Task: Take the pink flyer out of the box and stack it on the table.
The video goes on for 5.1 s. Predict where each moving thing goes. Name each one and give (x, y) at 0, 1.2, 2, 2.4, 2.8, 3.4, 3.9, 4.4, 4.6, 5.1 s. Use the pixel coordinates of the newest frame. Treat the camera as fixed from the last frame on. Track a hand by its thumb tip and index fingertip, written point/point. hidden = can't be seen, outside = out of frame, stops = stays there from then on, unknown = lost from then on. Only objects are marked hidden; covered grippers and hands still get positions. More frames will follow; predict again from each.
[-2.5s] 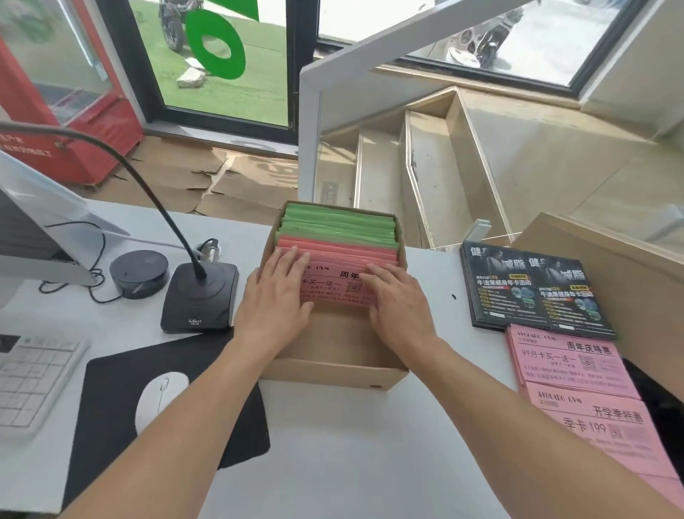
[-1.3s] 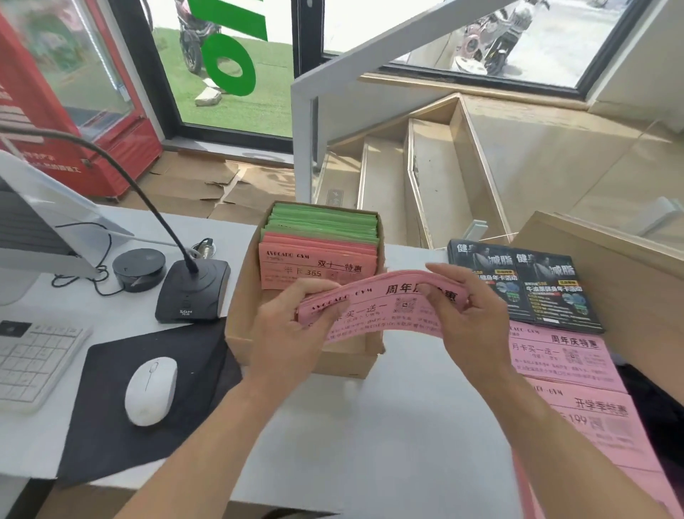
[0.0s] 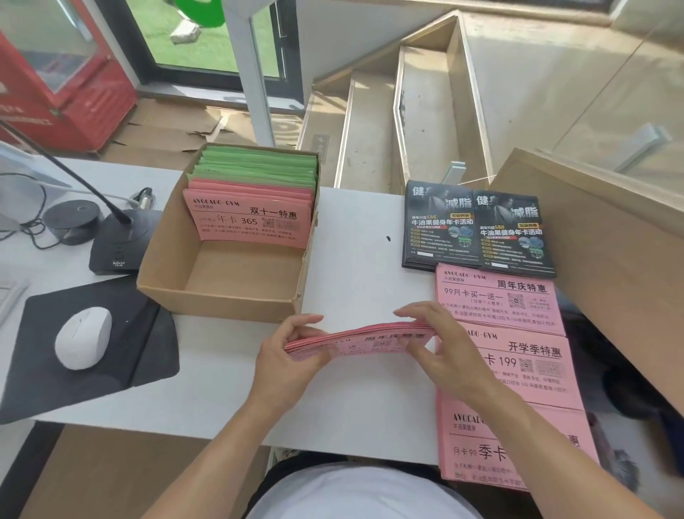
bunch of pink anniversary flyers: (360, 340) (491, 298) (496, 297) stops
bunch of pink Double Eleven flyers: (249, 219) (249, 219) (249, 219) (249, 219) (249, 219) (250, 221) (249, 232) (338, 266) (370, 302) (366, 331)
left hand: (336, 352)/(323, 322) (474, 310)/(443, 263) (480, 312)/(456, 273) (444, 284)/(433, 245) (267, 251)/(232, 196) (220, 236)/(215, 191) (204, 232)/(212, 198) (291, 275)/(293, 271) (325, 313)/(326, 310) (334, 336)/(319, 307)
right hand: (405, 342)/(395, 317) (529, 309)/(551, 282) (509, 315)/(521, 291) (481, 301)/(485, 282) (314, 258)/(310, 232) (292, 228)/(274, 208) (281, 223)/(262, 213) (378, 258)/(371, 236) (411, 297)/(402, 277) (429, 326)/(432, 298)

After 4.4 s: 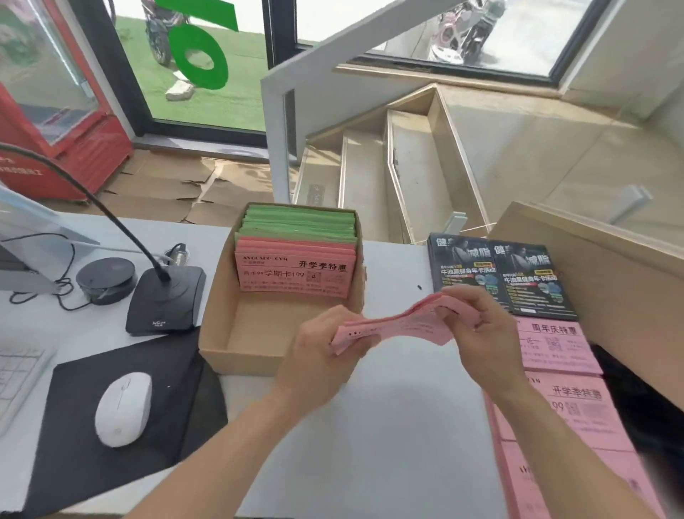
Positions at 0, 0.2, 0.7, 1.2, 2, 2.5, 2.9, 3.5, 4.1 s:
bunch of pink Double Eleven flyers: (404, 322) (434, 356) (433, 386) (558, 414) (552, 405) (551, 406) (567, 402) stops
left hand: (371, 334)/(370, 330) (400, 371)/(400, 368) (407, 394)/(393, 365) (517, 394)/(491, 352) (552, 414)/(509, 371) (543, 405)/(487, 358) (434, 360)/(430, 316) (277, 287)/(273, 240) (273, 285)/(266, 239)
right hand: (444, 313)/(441, 294) (475, 350)/(469, 332) (492, 378)/(494, 350) (617, 407)/(635, 381) (604, 431)/(602, 383) (599, 407)/(609, 368) (460, 360)/(454, 325) (336, 285)/(322, 250) (342, 285)/(319, 258)

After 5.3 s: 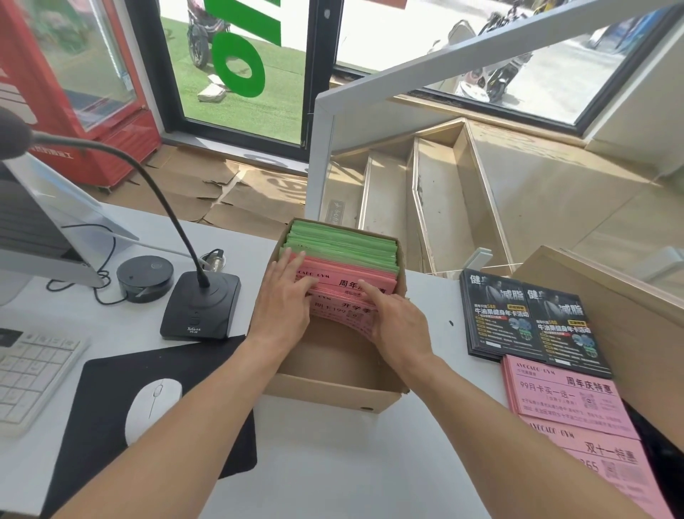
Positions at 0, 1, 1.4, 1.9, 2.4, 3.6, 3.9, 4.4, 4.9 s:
bunch of pink back-to-school flyers: (342, 311) (343, 307) (344, 306) (341, 310) (406, 302) (578, 462) (578, 461) (579, 454) (587, 454)
left hand: (307, 295)/(315, 280) (309, 303)/(312, 275) (310, 303)/(312, 271) (309, 303)/(312, 260) (361, 298)/(358, 289) (549, 441)/(523, 406) (573, 471)/(525, 423) (590, 468)/(535, 413) (510, 420)/(503, 377)
right hand: (374, 313)/(359, 275) (377, 314)/(361, 284) (376, 314)/(359, 281) (365, 313)/(350, 281) (457, 312)/(467, 283) (632, 457)/(644, 418) (631, 477)/(636, 437) (639, 476)/(631, 435) (545, 412)/(542, 378)

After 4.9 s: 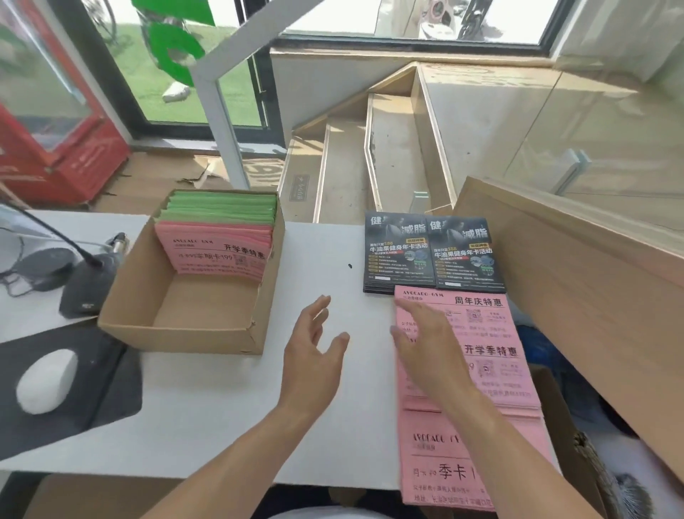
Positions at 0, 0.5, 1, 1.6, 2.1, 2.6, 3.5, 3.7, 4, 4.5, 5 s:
bunch of pink back-to-school flyers: (216, 256) (216, 256) (216, 259) (203, 245) (240, 265) (290, 371) (455, 442) (481, 456) (477, 461) (472, 455) (470, 455)
left hand: (343, 336)/(333, 298) (187, 274)/(182, 237) (194, 263)/(190, 223) (179, 244)/(183, 225) (186, 279)/(191, 266) (252, 389)/(252, 369) (403, 420)/(370, 355) (427, 436)/(395, 368) (426, 449)/(375, 385) (448, 448)/(431, 397) (450, 446)/(422, 395)
right hand: (395, 327)/(396, 297) (237, 266)/(223, 239) (250, 272)/(227, 246) (237, 254)/(210, 227) (305, 265)/(284, 234) (340, 375)/(321, 346) (504, 422)/(524, 377) (527, 439)/(551, 397) (504, 470)/(530, 409) (487, 482)/(521, 400) (494, 494)/(535, 399)

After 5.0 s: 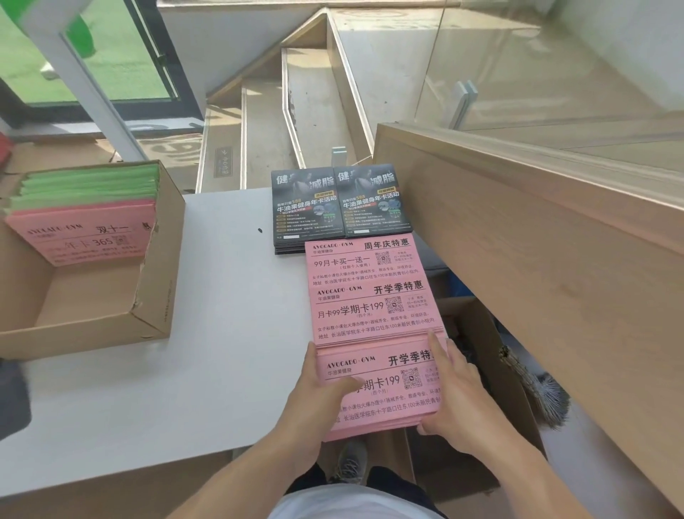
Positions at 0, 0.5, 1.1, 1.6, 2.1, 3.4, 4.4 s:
left hand: (360, 382)/(335, 342) (351, 344)/(334, 311) (356, 387)/(309, 325) (352, 412)/(318, 337) (378, 416)/(321, 333) (115, 300)/(93, 251) (48, 253)/(34, 207)
right hand: (408, 415)/(435, 323) (400, 322)/(412, 292) (398, 404)/(429, 315) (416, 414)/(434, 327) (411, 418)/(435, 324) (175, 275)/(176, 237) (119, 241)/(91, 219)

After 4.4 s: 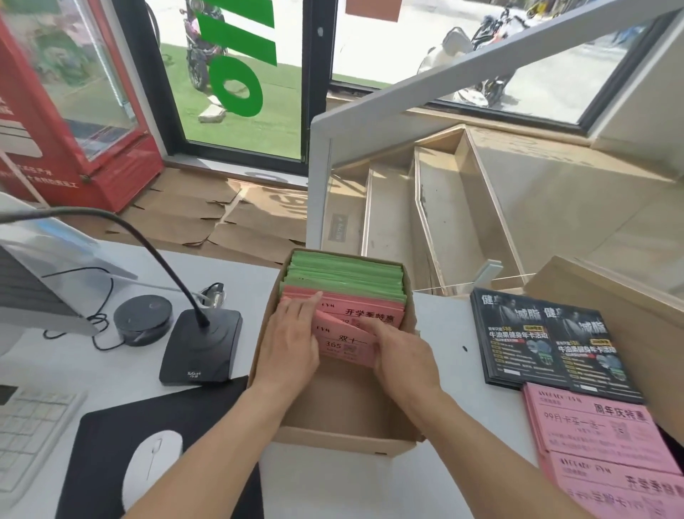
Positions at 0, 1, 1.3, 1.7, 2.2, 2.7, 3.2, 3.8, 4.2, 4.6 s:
bunch of pink Double Eleven flyers: (345, 340) (482, 492) (474, 499) (514, 487) (589, 418) (578, 424) (577, 422) (598, 428) stops
left hand: (308, 336)/(314, 291) (446, 514)/(461, 497) (433, 510)/(429, 469) (484, 495)/(473, 453) (559, 397)/(546, 357) (567, 418)/(532, 378) (592, 431)/(561, 389) (522, 392)/(522, 355) (335, 352)/(337, 321) (328, 340)/(325, 287)
right hand: (377, 344)/(357, 315) (540, 494)/(532, 454) (549, 502)/(538, 466) (587, 485)/(593, 444) (659, 423)/(677, 395) (645, 436)/(667, 401) (644, 439)/(644, 407) (571, 405)/(573, 369) (401, 350)/(392, 311) (378, 344)/(365, 315)

